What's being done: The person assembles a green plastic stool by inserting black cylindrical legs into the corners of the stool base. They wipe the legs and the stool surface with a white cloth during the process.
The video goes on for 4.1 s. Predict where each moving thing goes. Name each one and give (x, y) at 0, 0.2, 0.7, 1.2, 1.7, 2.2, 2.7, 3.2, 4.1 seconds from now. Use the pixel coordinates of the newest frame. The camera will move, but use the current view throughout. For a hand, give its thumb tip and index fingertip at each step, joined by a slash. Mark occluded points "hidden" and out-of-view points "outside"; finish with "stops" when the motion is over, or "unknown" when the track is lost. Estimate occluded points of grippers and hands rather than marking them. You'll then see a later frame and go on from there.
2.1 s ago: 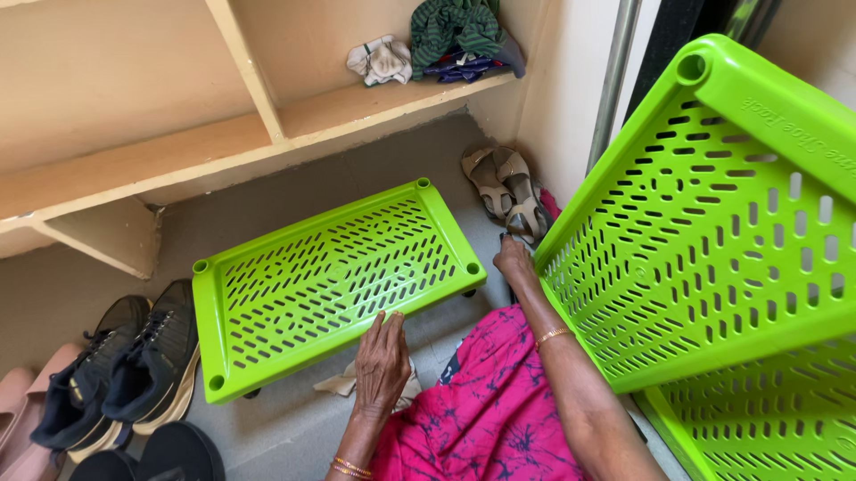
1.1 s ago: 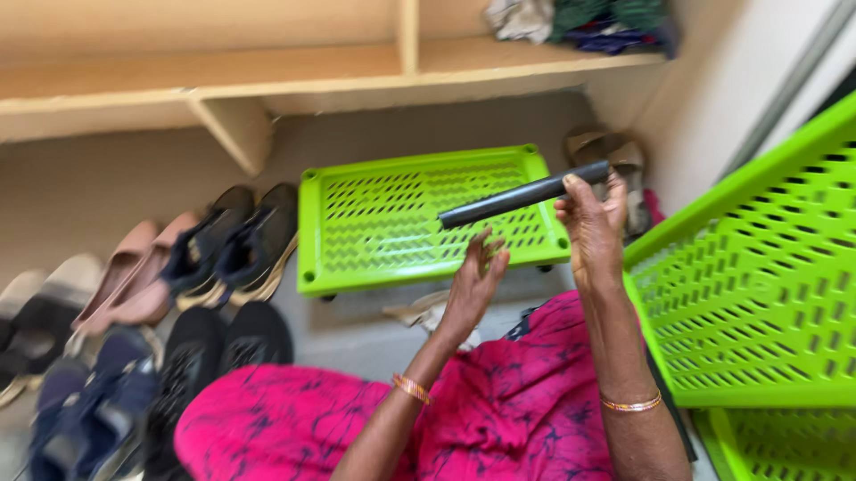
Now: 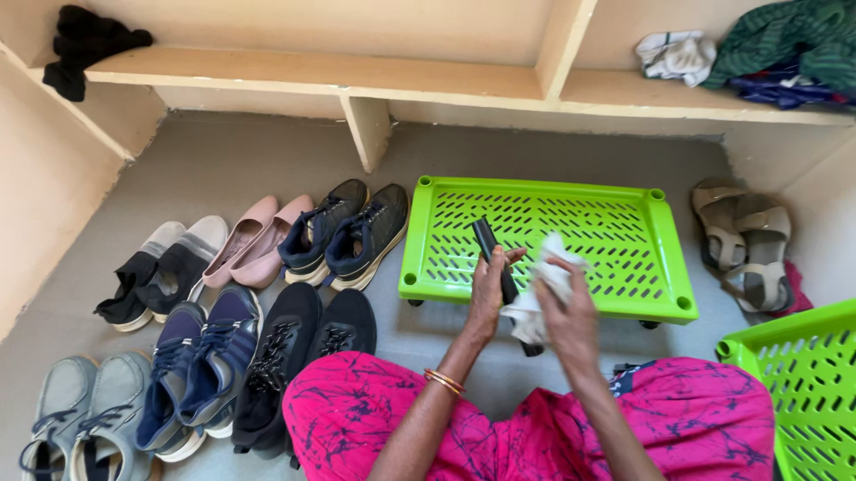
black cylindrical leg: (507, 286) (501, 258) (530, 233) (544, 245) (579, 227) (560, 257) (533, 228) (528, 213) (532, 211)
white cloth: (546, 287) (518, 261) (564, 285) (620, 248) (576, 226) (573, 229) (540, 260) (534, 277) (605, 236)
left hand: (497, 247)/(510, 251) (495, 238)/(519, 238) (535, 216)/(505, 176) (540, 249)/(530, 231) (569, 250)/(571, 253) (595, 178)/(577, 194) (543, 136)/(545, 160) (534, 166)/(538, 187) (524, 217)/(519, 208)
right hand: (541, 289)/(551, 270) (510, 277)/(522, 259) (555, 280)/(553, 268) (643, 228)/(619, 233) (585, 221)/(577, 212) (553, 221)/(552, 212) (531, 252)/(524, 244) (530, 261)/(520, 257) (638, 210)/(605, 227)

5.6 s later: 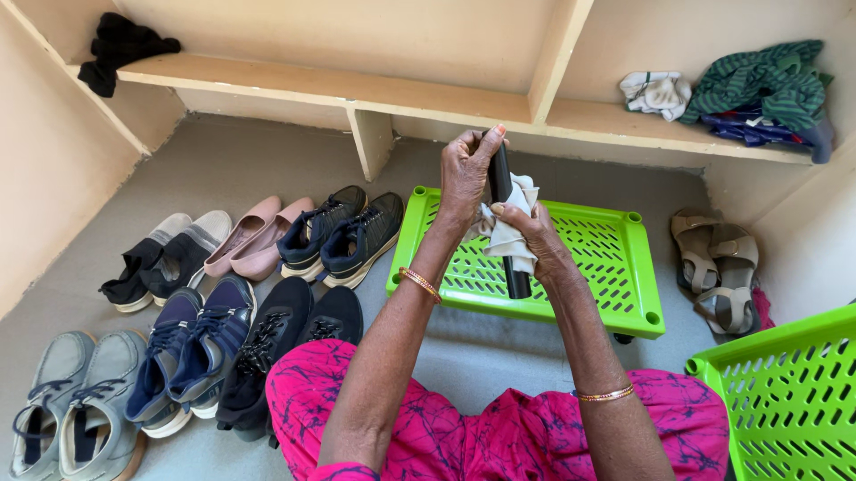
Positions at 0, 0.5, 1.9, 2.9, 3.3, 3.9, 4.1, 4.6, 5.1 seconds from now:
black cylindrical leg: (507, 216) (507, 223) (454, 202) (472, 190) (463, 197) (477, 206) (478, 205) (497, 203) (501, 200)
white cloth: (510, 224) (517, 247) (524, 234) (516, 267) (521, 261) (523, 279) (533, 280) (504, 293) (507, 294)
left hand: (500, 130)/(503, 147) (477, 199)/(500, 178) (473, 187)/(477, 212) (479, 183)/(479, 177) (467, 184)/(465, 181) (477, 173)/(481, 194) (476, 170)/(482, 194) (512, 176)/(502, 205) (508, 178)/(511, 202)
right hand: (501, 208)/(495, 205) (504, 238)/(501, 223) (533, 216)/(521, 231) (519, 246)/(527, 236) (525, 245)/(529, 240) (518, 278)/(527, 254) (535, 276)/(532, 259) (502, 278)/(497, 260) (507, 282)/(502, 264)

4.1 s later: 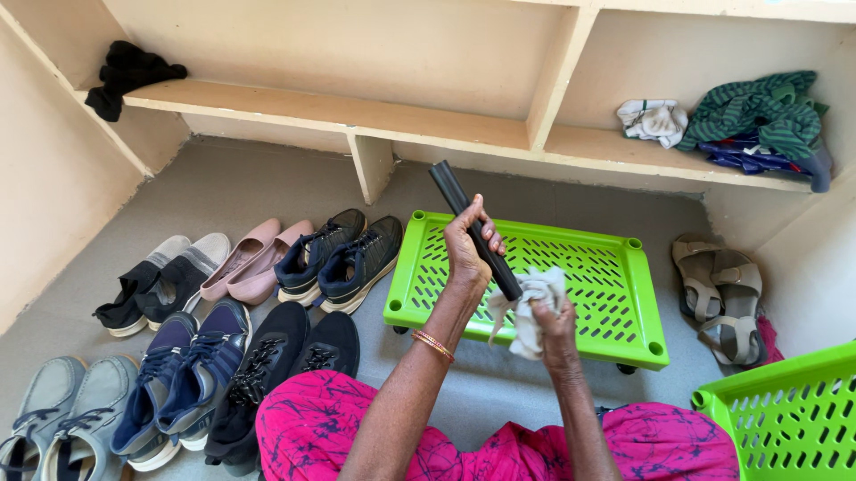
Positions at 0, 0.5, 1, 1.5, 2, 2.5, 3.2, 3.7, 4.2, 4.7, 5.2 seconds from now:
black cylindrical leg: (476, 231) (495, 230) (499, 226) (524, 250) (541, 264) (514, 265) (429, 239) (455, 260) (468, 248) (474, 228) (489, 259)
white cloth: (532, 306) (503, 320) (506, 321) (545, 239) (557, 236) (537, 253) (516, 289) (504, 269) (493, 300) (509, 284) (511, 259)
left hand: (474, 196)/(479, 220) (509, 204)/(499, 233) (505, 205)/(509, 229) (502, 251)/(528, 269) (526, 274)/(530, 309) (518, 215)/(494, 212) (420, 184)/(424, 194) (433, 194)/(444, 210) (457, 183)/(462, 202) (467, 196)/(479, 213) (452, 227)/(497, 227)
right hand: (535, 302)/(531, 285) (500, 305)/(496, 286) (505, 309)/(501, 290) (532, 227)/(531, 230) (563, 219)/(560, 214) (507, 253)/(517, 252) (529, 256)/(536, 249) (506, 261)/(510, 249) (490, 290)/(485, 272) (486, 286)/(498, 266) (499, 258)/(502, 237)

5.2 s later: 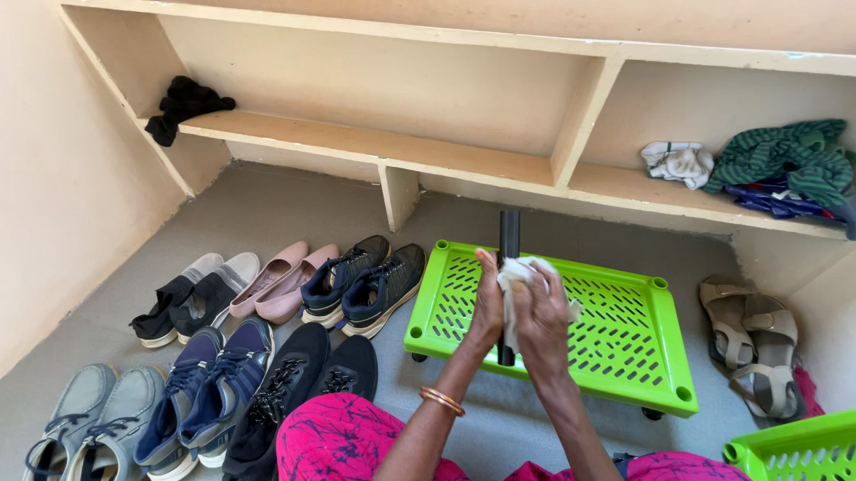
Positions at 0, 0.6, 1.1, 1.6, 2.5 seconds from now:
black cylindrical leg: (508, 286) (497, 279) (496, 251) (497, 258) (500, 262)
white cloth: (531, 287) (546, 297) (522, 299) (511, 341) (512, 348)
left hand: (473, 253)/(517, 255) (503, 249)/(502, 261) (488, 224)/(509, 239) (493, 206)/(504, 232) (485, 216)/(510, 246)
right hand: (519, 286)/(522, 265) (570, 282)/(565, 267) (509, 296)/(521, 278) (507, 320)/(499, 306) (509, 316)/(503, 316)

